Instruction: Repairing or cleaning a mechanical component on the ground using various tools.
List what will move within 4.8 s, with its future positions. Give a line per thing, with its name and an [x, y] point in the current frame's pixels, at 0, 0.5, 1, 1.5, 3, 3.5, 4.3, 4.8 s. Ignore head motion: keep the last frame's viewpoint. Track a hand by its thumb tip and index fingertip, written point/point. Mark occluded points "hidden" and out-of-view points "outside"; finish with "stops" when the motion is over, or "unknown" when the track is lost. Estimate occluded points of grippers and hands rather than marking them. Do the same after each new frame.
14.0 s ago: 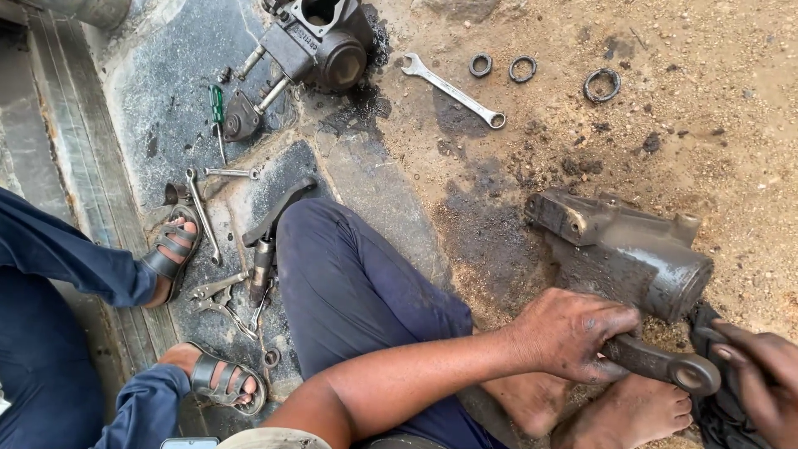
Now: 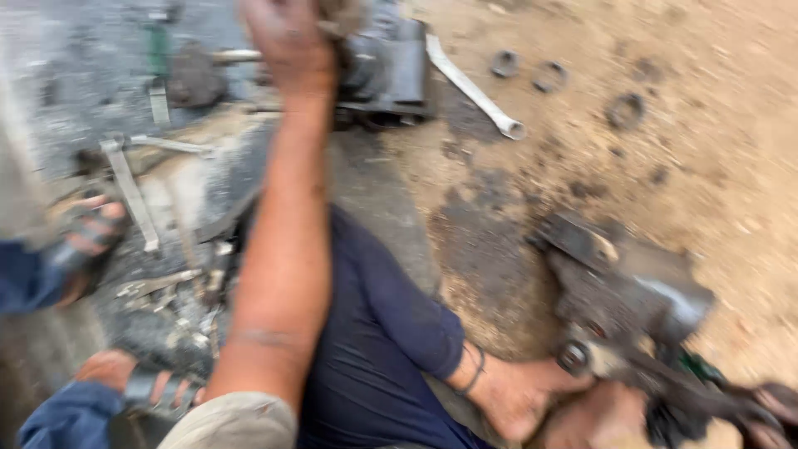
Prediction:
greasy steering gearbox with lever arm: [623, 297] [623, 297] [623, 297] [623, 297] [641, 255] [636, 254] [569, 306] [620, 312]
large green-handled screwdriver: hidden hidden hidden [752, 382] [717, 375] [708, 370] [706, 367] [705, 364]
black steering gearbox with input shaft: [372, 69] [331, 65] [337, 69] [417, 92] stops
left hand: outside outside [244, 54]/[264, 66] [596, 320]/[613, 265] [605, 337]/[619, 305] [614, 332]/[609, 290] [652, 322]/[647, 305] [705, 304]/[702, 294]

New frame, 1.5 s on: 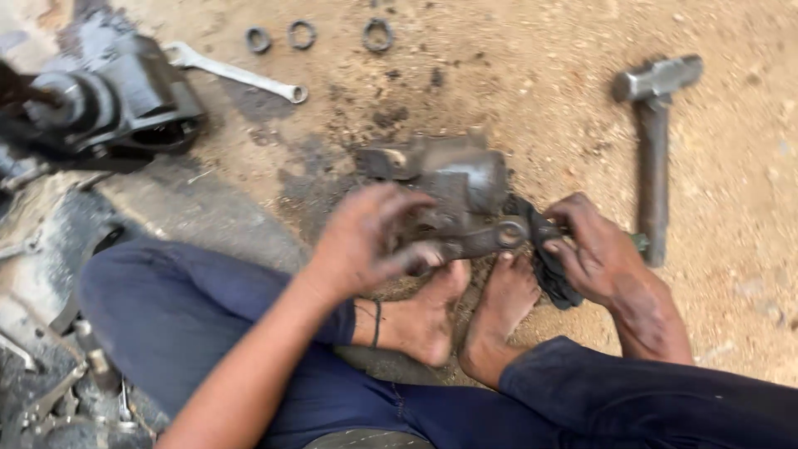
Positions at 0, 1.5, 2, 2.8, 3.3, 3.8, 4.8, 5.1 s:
greasy steering gearbox with lever arm: [439, 187] [457, 176] [449, 177] [429, 246] [456, 232] [476, 224] [456, 231] [452, 229]
large green-handled screwdriver: [592, 237] [576, 243] [570, 243] [560, 242] [554, 241] [577, 250] [554, 237] [536, 258]
left hand: [426, 250]/[417, 197] [461, 258]/[457, 226] [456, 252]/[447, 218] [489, 227]/[483, 215] [508, 193]/[507, 186] [495, 187]/[501, 169] [488, 194]/[495, 184] [476, 205]/[491, 197]
right hand: [547, 237]/[549, 212] [510, 229]/[511, 216] [512, 230]/[507, 212] unknown

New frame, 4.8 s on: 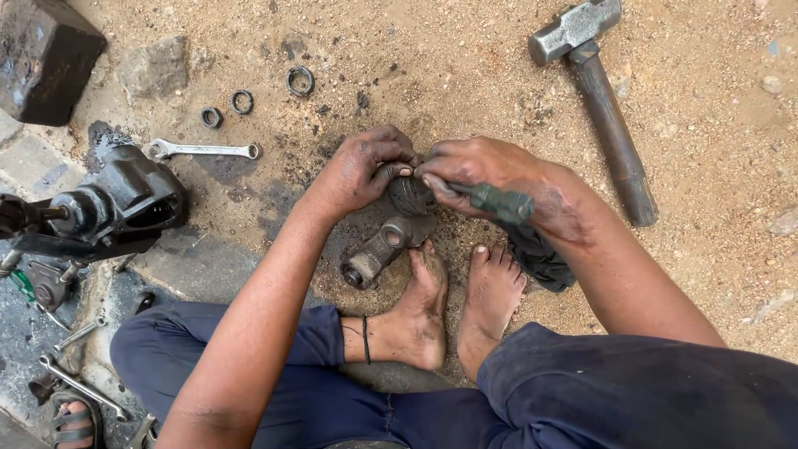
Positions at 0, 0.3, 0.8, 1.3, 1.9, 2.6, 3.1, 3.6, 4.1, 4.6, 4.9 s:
greasy steering gearbox with lever arm: [390, 215] [388, 213] [377, 197] [387, 196] [387, 199] [387, 185] [370, 189] [363, 167] [359, 168] [387, 140] [382, 134]
large green-handled screwdriver: [476, 195] [469, 220] [491, 256] [490, 201] [484, 233] [519, 255] [478, 244] [514, 244] [517, 197] [527, 157] [512, 126]
left hand: [407, 172]/[413, 160] [402, 185]/[414, 173] [381, 165]/[390, 140] [401, 162]/[415, 145] [408, 180]/[413, 168] [388, 164]/[385, 128] [410, 275]/[368, 209] [396, 233]/[367, 194] [413, 170]/[393, 131] [404, 76]/[390, 43] [394, 48]/[374, 19]
right hand: [430, 188]/[424, 177] [426, 206]/[430, 198] [463, 246]/[440, 220] [443, 181]/[429, 170] [448, 211]/[428, 191] [485, 235]/[471, 214] [445, 221]/[428, 204] [479, 233]/[467, 217] [479, 172]/[463, 162] [491, 138]/[474, 130] [477, 107]/[458, 100]

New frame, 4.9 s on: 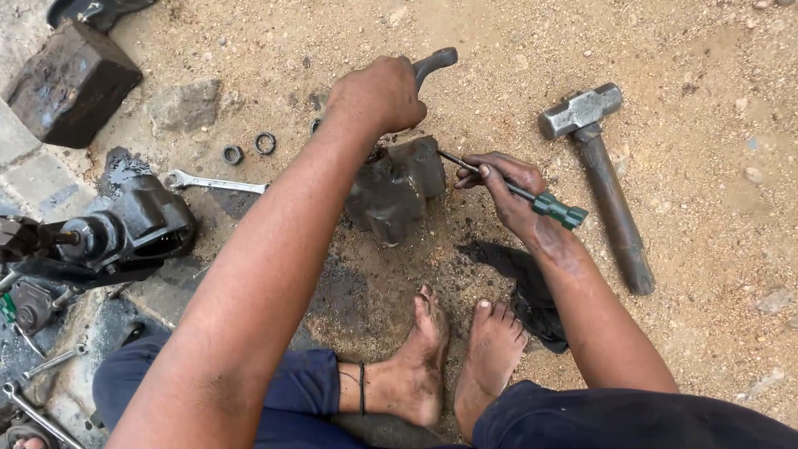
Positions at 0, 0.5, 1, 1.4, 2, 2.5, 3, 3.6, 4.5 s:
large green-handled screwdriver: [514, 188] [506, 287] [512, 218] [521, 205] [493, 240] [493, 211] [503, 244] [489, 233] [489, 234]
left hand: [411, 111]/[393, 83] [404, 111]/[408, 79] [421, 101]/[398, 81] [423, 92]/[400, 72] [416, 88]/[396, 80] [414, 79]/[394, 73] [419, 81]/[400, 72] [413, 78]/[392, 65] [411, 80]/[388, 71]
right hand: [482, 168]/[465, 160] [469, 249]/[463, 250] [482, 186]/[465, 187] [487, 178]/[469, 168] [471, 214]/[462, 217] [468, 186]/[452, 166] [484, 213]/[469, 190] [468, 198]/[453, 182] [466, 204]/[451, 190]

